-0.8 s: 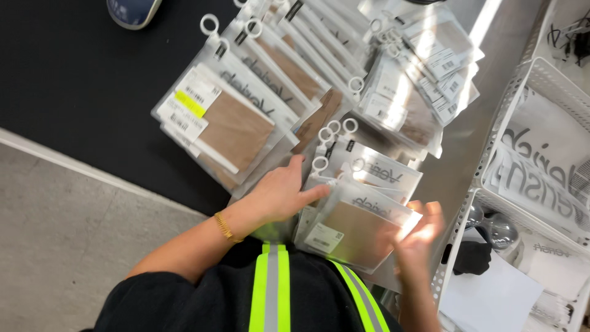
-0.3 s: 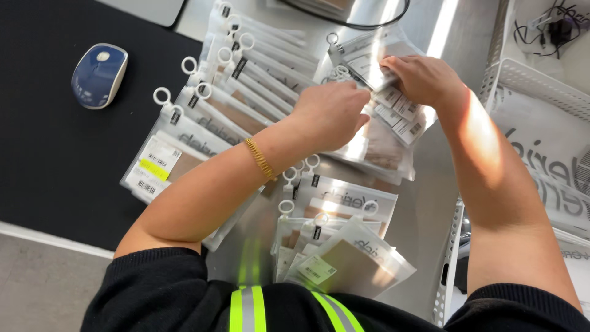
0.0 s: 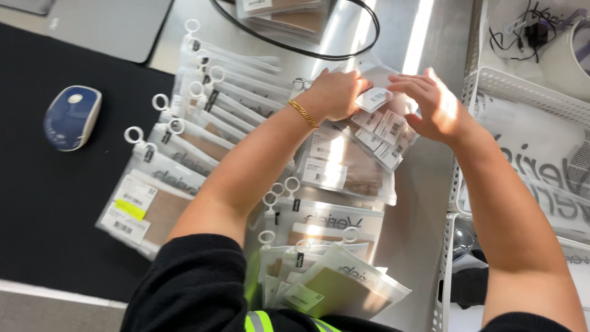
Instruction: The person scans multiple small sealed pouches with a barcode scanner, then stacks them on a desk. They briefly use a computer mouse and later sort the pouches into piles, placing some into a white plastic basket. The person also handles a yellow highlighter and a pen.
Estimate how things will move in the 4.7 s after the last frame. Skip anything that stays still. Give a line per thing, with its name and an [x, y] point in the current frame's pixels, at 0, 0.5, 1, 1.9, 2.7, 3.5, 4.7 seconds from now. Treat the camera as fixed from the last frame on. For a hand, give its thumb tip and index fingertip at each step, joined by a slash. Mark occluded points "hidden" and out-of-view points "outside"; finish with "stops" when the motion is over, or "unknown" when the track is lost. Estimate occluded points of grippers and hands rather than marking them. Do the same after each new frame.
bunch of frosted pouches with barcode labels: [380, 115] [384, 120] [391, 111] [374, 112] [386, 112] [399, 112] [425, 108]
flat stack of pouches with tan contents: [346, 166] [346, 166] [346, 166] [342, 166] [342, 166] [337, 159] [357, 152]
left hand: [364, 112]/[373, 79] [357, 146]/[376, 98] [357, 128]/[383, 93] [340, 131]/[368, 99] [349, 125]/[370, 95] [346, 136]/[381, 97] [376, 129]/[410, 87]
right hand: [407, 113]/[389, 88] [414, 148]/[399, 129] [408, 140]/[412, 128] [349, 196]/[349, 161] [344, 212]/[341, 162] [373, 160]/[377, 138] [351, 185]/[361, 164]

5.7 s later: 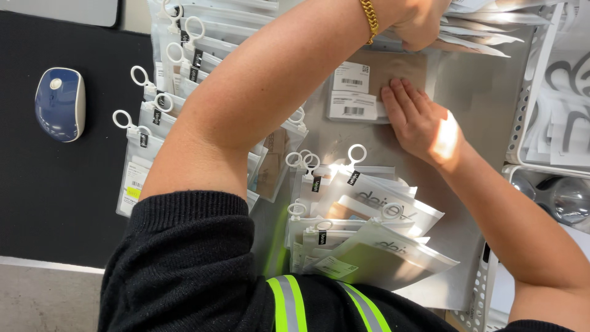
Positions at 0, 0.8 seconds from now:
flat stack of pouches with tan contents: [380, 86] [392, 148]
right hand: [396, 116]/[390, 86] [366, 13]/[380, 7]

